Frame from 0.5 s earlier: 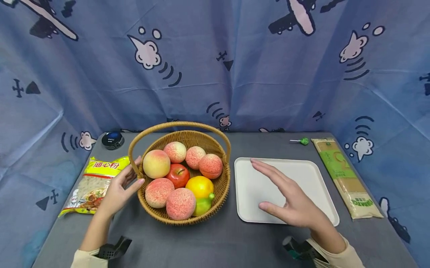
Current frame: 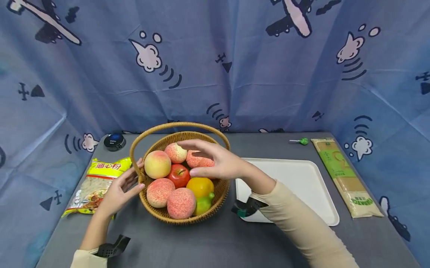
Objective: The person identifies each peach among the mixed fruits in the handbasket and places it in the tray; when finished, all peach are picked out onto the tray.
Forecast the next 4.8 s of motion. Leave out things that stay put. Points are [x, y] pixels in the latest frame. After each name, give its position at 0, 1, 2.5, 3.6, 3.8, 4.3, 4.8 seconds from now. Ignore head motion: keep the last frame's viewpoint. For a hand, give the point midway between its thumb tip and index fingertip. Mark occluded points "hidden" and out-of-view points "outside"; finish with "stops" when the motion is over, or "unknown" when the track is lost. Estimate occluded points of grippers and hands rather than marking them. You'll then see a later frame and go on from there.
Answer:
smooth yellow-pink peach: [157, 165] [157, 165] [169, 161] [258, 162] [255, 165] [251, 166] [251, 166]
right hand: [191, 158] [165, 157] [177, 158] [266, 159] [262, 162] stops

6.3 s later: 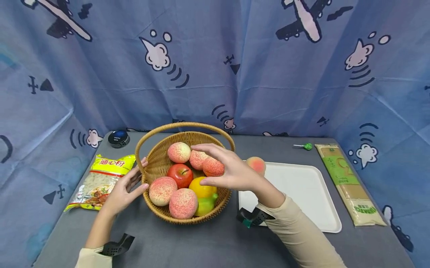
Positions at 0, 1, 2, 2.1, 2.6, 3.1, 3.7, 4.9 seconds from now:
speckled pink peach: [179, 153] [178, 153] [176, 148] [175, 148] [177, 150] [207, 165] [268, 166] [282, 169]
right hand: [203, 165] [181, 148] [181, 147] [181, 145] [185, 147] [217, 165] [278, 166] [290, 167]

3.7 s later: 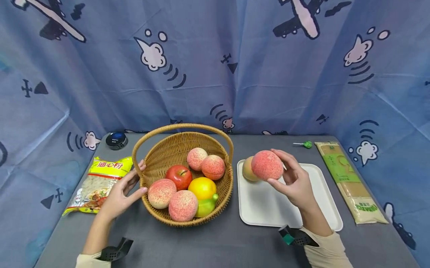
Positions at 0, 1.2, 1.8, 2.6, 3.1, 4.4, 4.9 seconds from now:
speckled pink peach: [267, 166] [282, 168] stops
large speckled pink peach: [183, 205] [183, 205] [183, 205] [183, 205] [183, 205] [183, 206] [189, 198]
right hand: [277, 166] [290, 166] [293, 167] [264, 173] [215, 188] [190, 204] [196, 194]

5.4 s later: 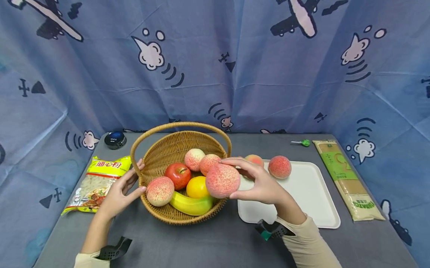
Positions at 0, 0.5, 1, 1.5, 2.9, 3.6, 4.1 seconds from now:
large speckled pink peach: [223, 182] [283, 168] [314, 164] [311, 170] stops
right hand: [233, 179] [293, 167] [324, 163] [321, 166] [320, 162] [238, 167] [181, 159]

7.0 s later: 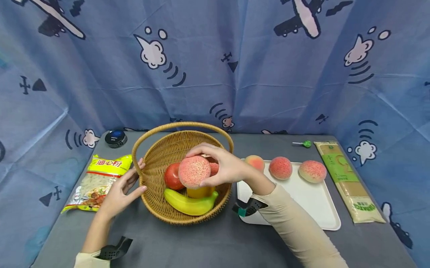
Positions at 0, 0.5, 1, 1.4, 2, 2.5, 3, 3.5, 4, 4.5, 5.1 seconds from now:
speckled pink and cream peach: [195, 172] [238, 172] [262, 180] [255, 194] [254, 194] stops
right hand: [201, 171] [245, 172] [267, 178] [260, 190] [258, 191] [259, 191] [261, 189] [253, 182] [209, 162] [189, 148] [192, 156]

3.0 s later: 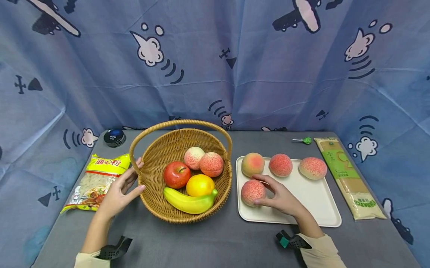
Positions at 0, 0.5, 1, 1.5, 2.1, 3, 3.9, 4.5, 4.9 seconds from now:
pale speckled peach: [194, 158] [194, 158] [194, 158] [194, 158] [192, 159] [193, 161] [181, 152] [193, 163] [226, 173]
right hand: [261, 187] [253, 180] [208, 160] [188, 147] [191, 154] [196, 160] [185, 149] [199, 159] [236, 169]

